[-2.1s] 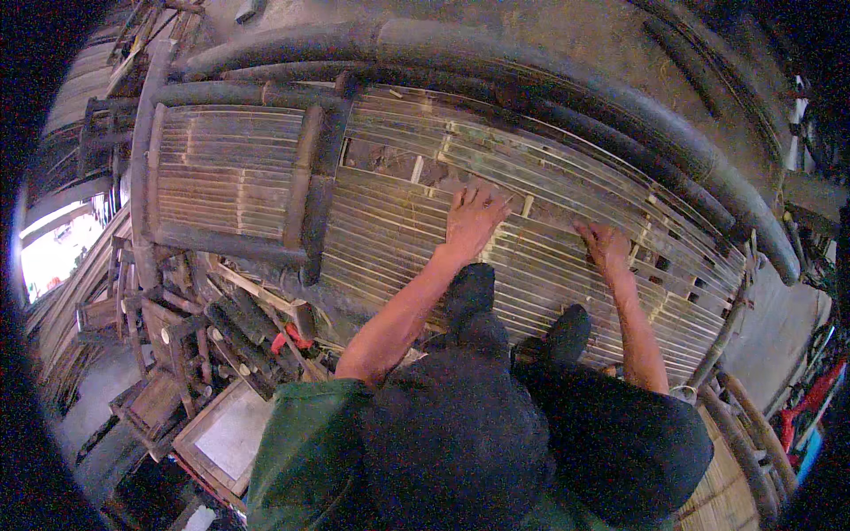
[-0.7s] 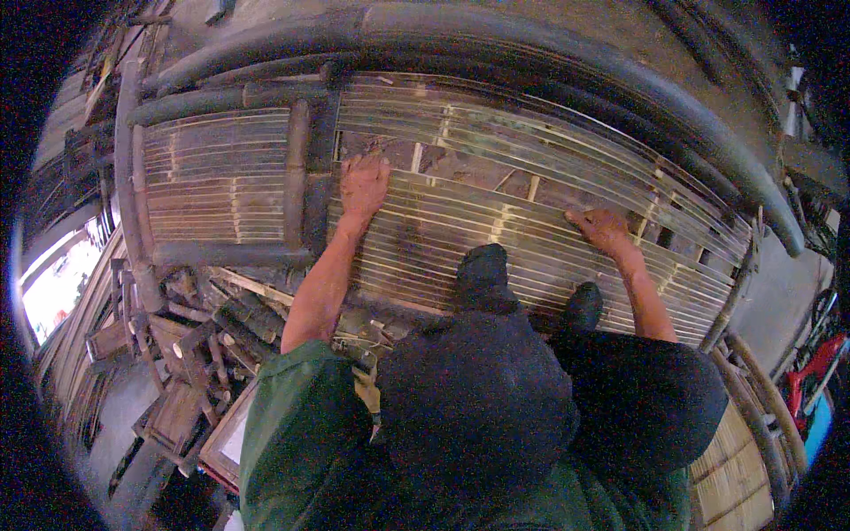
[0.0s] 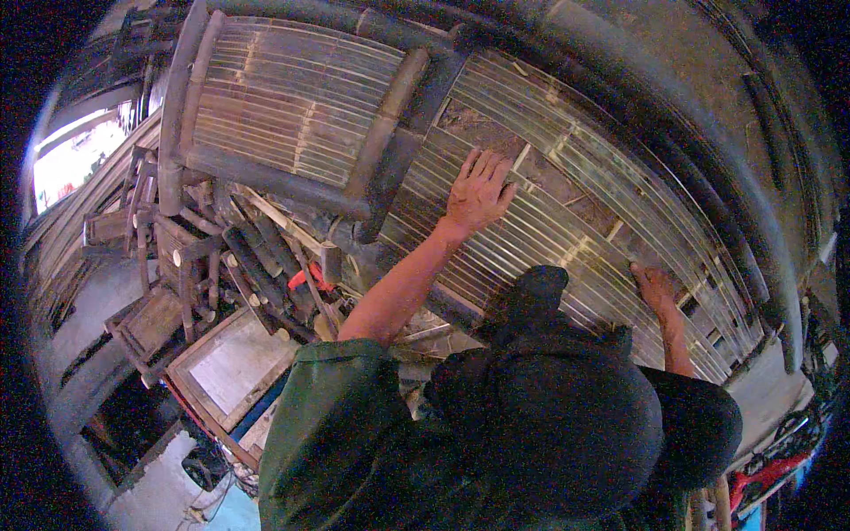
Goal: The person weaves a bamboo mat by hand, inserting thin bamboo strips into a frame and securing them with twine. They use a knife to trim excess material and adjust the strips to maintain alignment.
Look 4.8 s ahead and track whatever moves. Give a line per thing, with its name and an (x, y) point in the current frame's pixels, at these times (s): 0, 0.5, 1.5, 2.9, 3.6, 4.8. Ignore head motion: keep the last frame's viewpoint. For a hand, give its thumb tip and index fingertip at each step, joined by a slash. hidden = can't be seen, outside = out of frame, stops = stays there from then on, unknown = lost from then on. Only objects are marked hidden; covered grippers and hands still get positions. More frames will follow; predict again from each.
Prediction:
long thin bamboo strip: (584, 232) (588, 229) (591, 234) (592, 234) (583, 93) (763, 218)
left hand: (509, 184)/(505, 160) (469, 162)/(474, 140) (612, 251)/(616, 235) (539, 189)/(527, 167) (436, 58)/(447, 49) (761, 226)/(746, 208)
right hand: (633, 266)/(643, 277) (631, 263)/(639, 283) (630, 261)/(631, 264) (657, 277)/(660, 286) (711, 358)/(726, 353) (636, 496)/(638, 490)

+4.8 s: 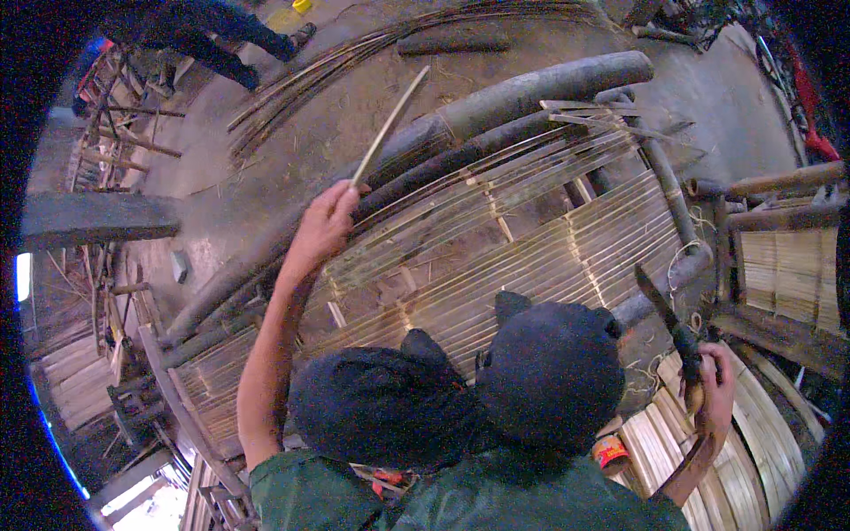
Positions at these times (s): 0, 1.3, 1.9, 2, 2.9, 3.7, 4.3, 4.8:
long thin bamboo strip: (361, 175) (402, 263) (417, 264) (430, 259) (429, 269) (462, 277) hidden hidden
broad-bladed machete knife: (668, 316) (395, 197) (612, 27) (578, 81) (442, 173) (613, 106) (621, 291) hidden
left hand: (351, 189)/(358, 188) (394, 229)/(414, 209) (414, 274)/(429, 243) (420, 261)/(437, 234) (416, 255)/(440, 227) (429, 278)/(456, 252) (128, 176)/(135, 155) (98, 214)/(99, 195)
right hand: (690, 359)/(693, 349) (466, 189)/(451, 168) (605, 88)/(610, 83) (583, 107)/(589, 99) (515, 176)/(505, 156) (619, 114)/(623, 102) (621, 322)/(639, 303) (594, 232)/(598, 227)

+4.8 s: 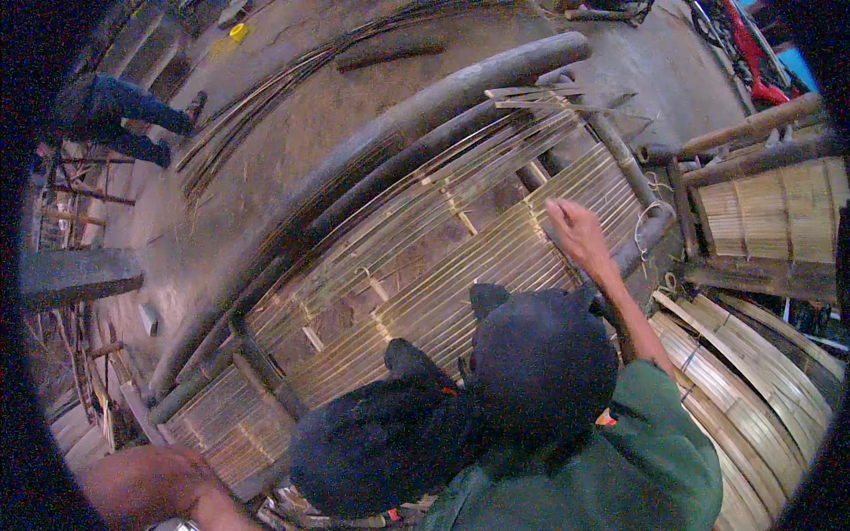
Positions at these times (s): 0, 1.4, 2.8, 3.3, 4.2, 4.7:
left hand: (60, 277)/(59, 258) (313, 351)/(310, 352) (326, 343)/(341, 341) (359, 315)/(353, 317) (323, 347)/(319, 346) (326, 349)/(320, 347)
right hand: (553, 208)/(555, 203) (509, 185)/(518, 170) (470, 227)/(488, 231) (466, 244)/(467, 232) (427, 271)/(442, 260) (420, 273)/(437, 262)

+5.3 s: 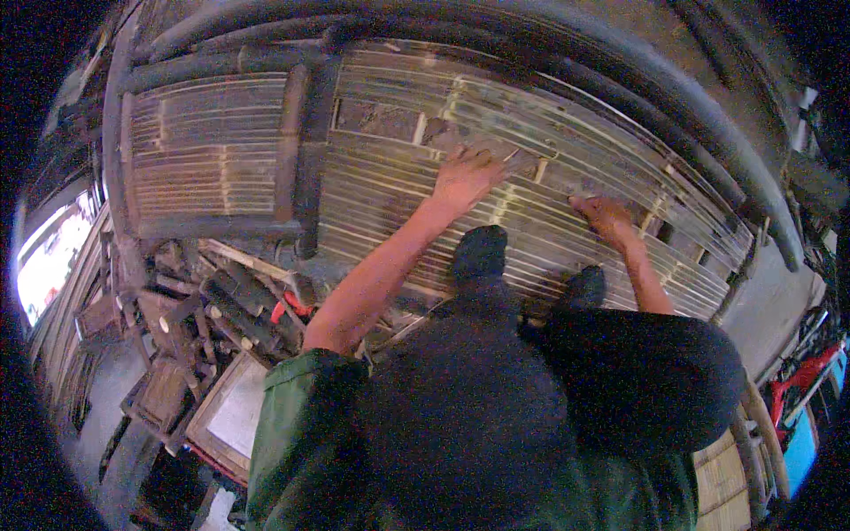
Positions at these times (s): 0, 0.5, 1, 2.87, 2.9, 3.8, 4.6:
long thin bamboo strip: (515, 182) (515, 178) (518, 179) (501, 171) (500, 173) (495, 171) (514, 179)
left hand: (499, 177)/(497, 164) (487, 169)/(485, 154) (398, 136)/(391, 135) (416, 144)/(415, 133) (416, 144)/(415, 133) (441, 164)/(412, 126) (417, 129)/(411, 131)
right hand: (573, 201)/(584, 206) (571, 200)/(590, 199) (569, 199)/(583, 201) (437, 185)/(429, 179) (436, 184)/(431, 178) (523, 85)/(499, 60) (428, 136)/(436, 146)

